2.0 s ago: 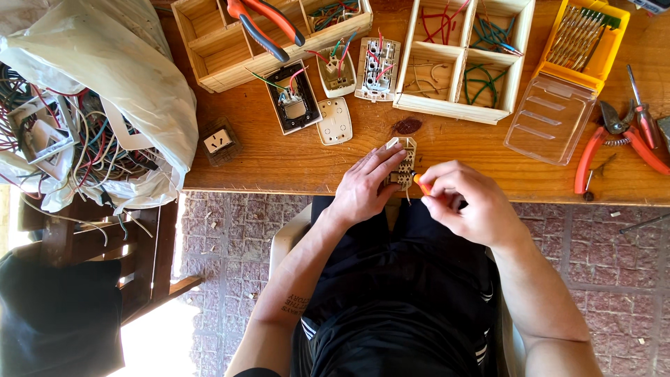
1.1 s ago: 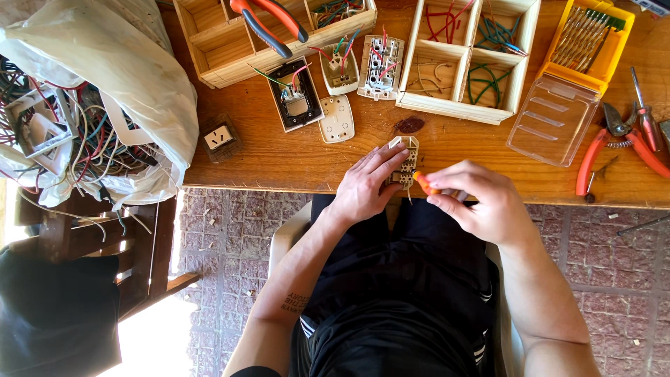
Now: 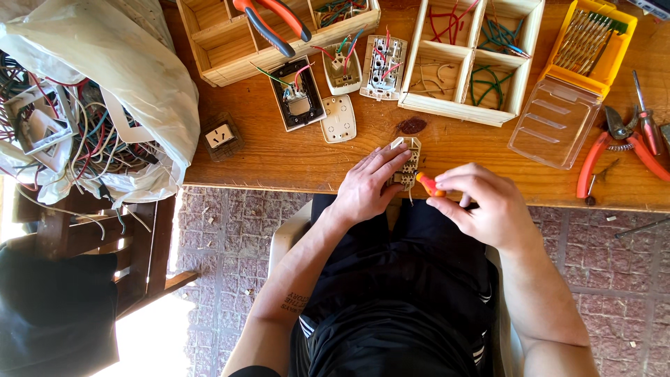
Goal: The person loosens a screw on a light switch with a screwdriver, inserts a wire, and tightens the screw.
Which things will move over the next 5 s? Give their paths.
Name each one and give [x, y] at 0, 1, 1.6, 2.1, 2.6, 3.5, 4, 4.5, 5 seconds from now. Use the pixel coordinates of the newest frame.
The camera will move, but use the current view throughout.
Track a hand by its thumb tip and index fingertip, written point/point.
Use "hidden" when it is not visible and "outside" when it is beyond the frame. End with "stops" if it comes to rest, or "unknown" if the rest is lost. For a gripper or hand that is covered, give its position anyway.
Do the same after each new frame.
red and yellow screwdriver: [431, 186] [432, 178] [435, 184] [437, 176] [440, 180] [435, 180] [428, 187] [439, 179] [444, 172]
right hand: [434, 197]/[437, 187] [440, 188]/[431, 188] [431, 192]/[444, 181] [441, 180]/[438, 179] [436, 185]/[457, 183] [426, 191]/[433, 180] [423, 197]/[430, 189] [436, 188]/[451, 181] [443, 176]/[457, 171]

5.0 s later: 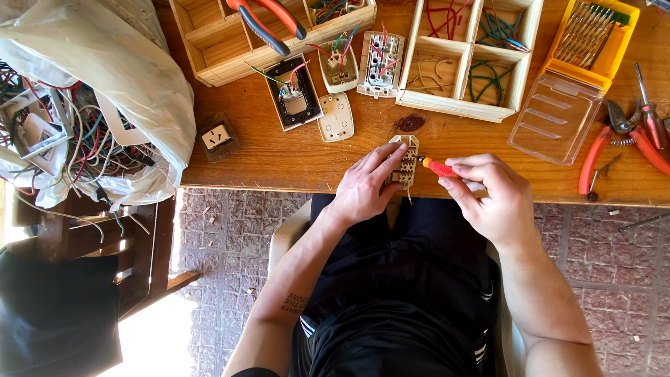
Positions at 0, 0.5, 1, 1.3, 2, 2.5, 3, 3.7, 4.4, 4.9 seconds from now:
right hand: [442, 175]/[457, 170] [440, 176]/[454, 170] [436, 182]/[437, 177] [440, 179]/[448, 173] [438, 184]/[436, 183] [436, 188]/[438, 186] [444, 182]/[446, 187] [443, 184]/[441, 175] [442, 185]/[449, 178] [449, 179]/[431, 182]

